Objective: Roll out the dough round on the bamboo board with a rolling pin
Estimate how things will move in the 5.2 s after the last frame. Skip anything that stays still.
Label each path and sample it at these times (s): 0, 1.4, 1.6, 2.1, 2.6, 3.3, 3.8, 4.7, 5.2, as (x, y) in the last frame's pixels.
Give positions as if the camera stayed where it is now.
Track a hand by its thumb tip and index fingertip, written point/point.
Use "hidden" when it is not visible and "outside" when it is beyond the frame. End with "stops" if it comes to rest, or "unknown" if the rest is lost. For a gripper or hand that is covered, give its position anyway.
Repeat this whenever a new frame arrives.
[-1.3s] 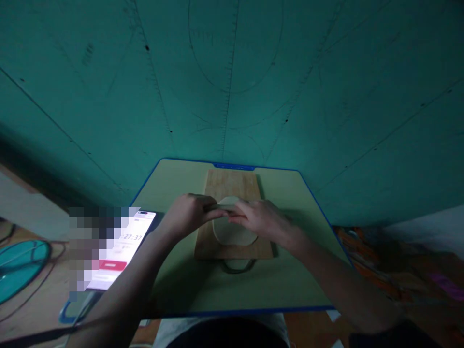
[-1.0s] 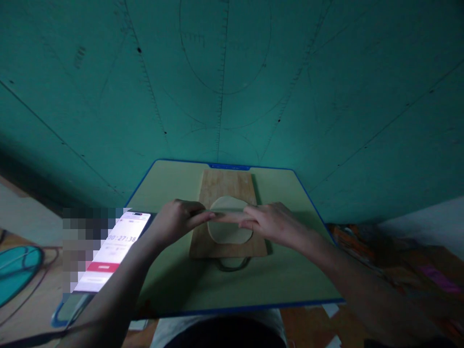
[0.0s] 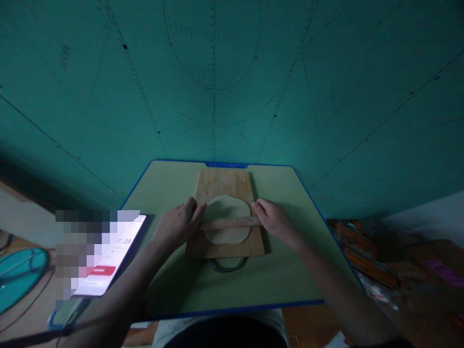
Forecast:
wooden rolling pin: (225, 223) (224, 216) (224, 230) (223, 229) (222, 228) (222, 237) (221, 229) (222, 242) (224, 209)
left hand: (201, 205)/(196, 213) (216, 207)/(213, 194) (212, 240)/(214, 224) (217, 240)/(211, 217) (220, 240)/(210, 214) (220, 262)/(209, 229) (221, 236)/(218, 216) (223, 272)/(217, 237) (221, 193)/(213, 186)
right hand: (253, 204)/(254, 215) (233, 221)/(236, 201) (240, 255)/(237, 226) (238, 248)/(236, 222) (231, 252)/(235, 221) (237, 265)/(236, 233) (236, 252)/(236, 223) (237, 269)/(236, 237) (231, 197)/(230, 183)

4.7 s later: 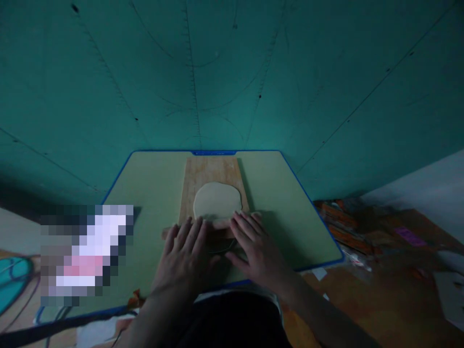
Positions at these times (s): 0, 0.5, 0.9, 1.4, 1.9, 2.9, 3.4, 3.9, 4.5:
wooden rolling pin: (213, 226) (214, 196) (213, 184) (216, 199) (217, 199) (217, 201) (212, 203) (229, 199) (233, 206)
left hand: (215, 254)/(208, 223) (209, 181)/(201, 174) (204, 161)/(199, 165) (213, 186)/(211, 184) (212, 181)/(210, 176) (228, 176)/(226, 172) (211, 174)/(212, 174) (230, 160)/(229, 166) (232, 157)/(232, 162)
right hand: (229, 250)/(227, 220) (219, 184)/(218, 170) (224, 162)/(223, 163) (224, 199)/(223, 186) (222, 205)/(224, 186) (220, 239)/(211, 218) (210, 251)/(202, 226) (239, 230)/(231, 199) (241, 232)/(235, 205)

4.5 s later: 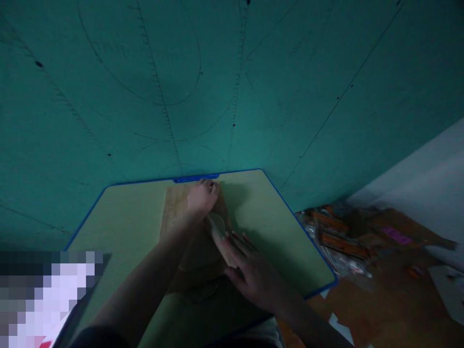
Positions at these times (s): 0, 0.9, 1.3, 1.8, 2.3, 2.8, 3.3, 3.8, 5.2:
wooden rolling pin: (218, 237) (213, 239) (211, 241) (212, 241) (209, 243) (200, 247) (205, 240) (203, 234) (211, 239)
left hand: (214, 183)/(216, 187) (209, 193)/(213, 192) (207, 195)/(213, 193) (206, 192)/(211, 192) (202, 196)/(208, 195) (180, 248)/(179, 240) (202, 262)/(205, 238) (197, 241)/(189, 222) (212, 267)/(219, 240)
right hand: (227, 268)/(219, 236) (213, 291)/(202, 272) (208, 294)/(197, 275) (217, 301)/(201, 270) (228, 281)/(225, 244) (233, 251)/(227, 233) (230, 221)/(228, 210) (214, 200)/(211, 190) (214, 206)/(209, 197)

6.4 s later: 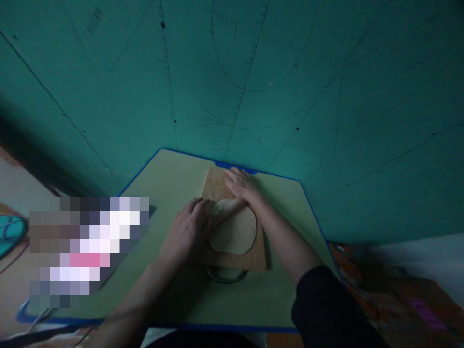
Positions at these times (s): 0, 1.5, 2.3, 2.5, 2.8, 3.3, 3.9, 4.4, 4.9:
wooden rolling pin: (221, 215) (232, 229) (238, 214) (237, 212) (242, 228) (204, 177) stops
left hand: (212, 217)/(212, 203) (221, 233)/(224, 218) (239, 203)/(232, 201) (234, 198)/(229, 196) (242, 236)/(243, 224) (204, 188)/(204, 193) (202, 189)/(202, 186) stops
right hand: (227, 178)/(222, 172) (256, 221)/(253, 204) (253, 185)/(250, 179) (254, 182)/(250, 179) (271, 215)/(266, 203) (250, 230)/(248, 210) (247, 230)/(250, 208) (229, 219)/(233, 200) (211, 225)/(218, 202)

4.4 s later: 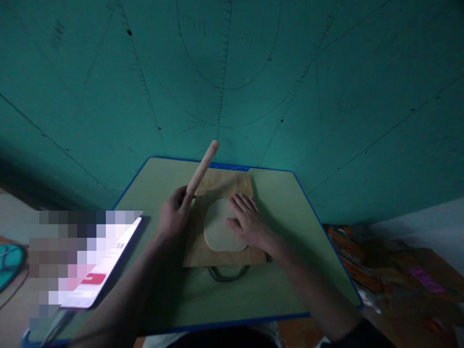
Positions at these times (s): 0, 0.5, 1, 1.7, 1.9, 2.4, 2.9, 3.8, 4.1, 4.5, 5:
wooden rolling pin: (196, 181) (194, 182) (201, 189) (190, 257) (189, 252) (200, 225) (197, 237) (193, 249) (198, 239) (207, 216) (204, 228)
left hand: (194, 192)/(194, 192) (193, 193)/(193, 191) (192, 202)/(193, 198) (176, 268)/(188, 254) (177, 260)/(185, 242) (189, 202)/(184, 202) (186, 223)/(184, 210) (186, 248)/(177, 223) (192, 229)/(181, 210) (203, 194)/(199, 186) (196, 207)/(193, 196)
right hand: (225, 219)/(227, 200) (208, 228)/(212, 203) (215, 233)/(212, 211) (220, 220)/(209, 211) (214, 221)/(209, 210) (217, 196)/(215, 194) (215, 226)/(211, 216) (208, 249)/(208, 224) (212, 231)/(211, 210) (224, 191)/(222, 191) (214, 227)/(214, 210)

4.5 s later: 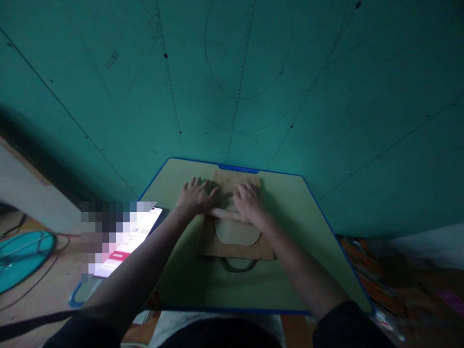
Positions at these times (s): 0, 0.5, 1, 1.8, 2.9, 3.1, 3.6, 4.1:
wooden rolling pin: (219, 213) (216, 222) (222, 209) (223, 208) (231, 206) (230, 207) (226, 209) (234, 206)
left hand: (216, 192)/(213, 185) (210, 202)/(207, 193) (217, 181)/(215, 184) (222, 178)/(218, 176) (231, 173)/(227, 174) (228, 173)/(226, 175) (222, 178)/(221, 178) (231, 173)/(232, 173)
right hand: (236, 190)/(234, 190) (226, 221)/(226, 206) (232, 201)/(237, 192) (233, 203)/(236, 190) (248, 206)/(239, 201) (246, 209)/(239, 203) (235, 221)/(230, 205) (241, 214)/(235, 199)

